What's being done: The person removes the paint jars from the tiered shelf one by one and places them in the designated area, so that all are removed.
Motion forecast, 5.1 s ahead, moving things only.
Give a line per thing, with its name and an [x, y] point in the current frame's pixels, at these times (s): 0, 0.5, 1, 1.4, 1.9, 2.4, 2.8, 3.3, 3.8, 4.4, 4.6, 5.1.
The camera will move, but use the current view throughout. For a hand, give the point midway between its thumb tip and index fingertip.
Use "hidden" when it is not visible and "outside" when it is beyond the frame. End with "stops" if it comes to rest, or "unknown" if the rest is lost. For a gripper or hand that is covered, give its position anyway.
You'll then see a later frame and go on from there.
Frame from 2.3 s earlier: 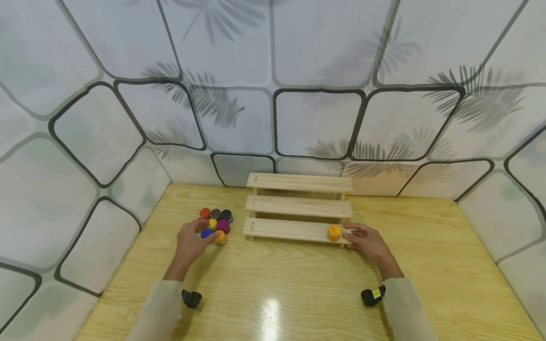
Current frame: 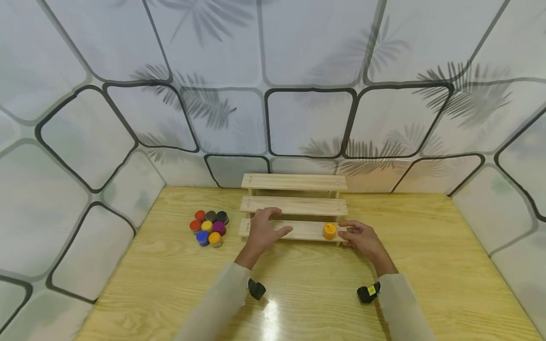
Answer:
orange-lidded paint jar: [330, 231] [330, 231] [330, 231] [330, 231] [330, 231] [329, 231] [331, 229] [325, 224] [313, 220] [293, 216] [289, 215] [277, 213]
left hand: [287, 219] [303, 220] [316, 224] [325, 227] [332, 231] [330, 231] [331, 230] [327, 225] [313, 220] [295, 216] [290, 216] [278, 215]

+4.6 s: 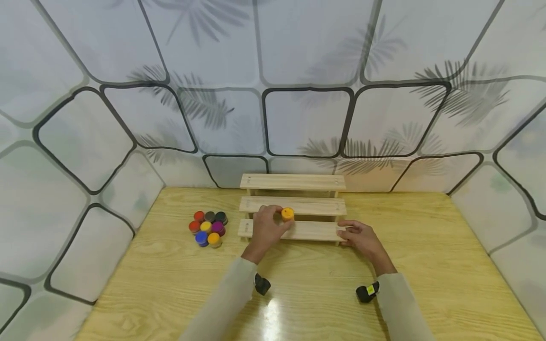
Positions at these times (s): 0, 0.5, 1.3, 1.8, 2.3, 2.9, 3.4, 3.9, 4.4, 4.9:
orange-lidded paint jar: [288, 215] [275, 213] [252, 210] [236, 213] [226, 216] [205, 220] [190, 222] [184, 230] [187, 235] [189, 236]
left hand: [289, 216] [277, 215] [254, 212] [238, 215] [228, 217] [206, 221] [193, 224] [185, 231] [187, 237] [189, 239]

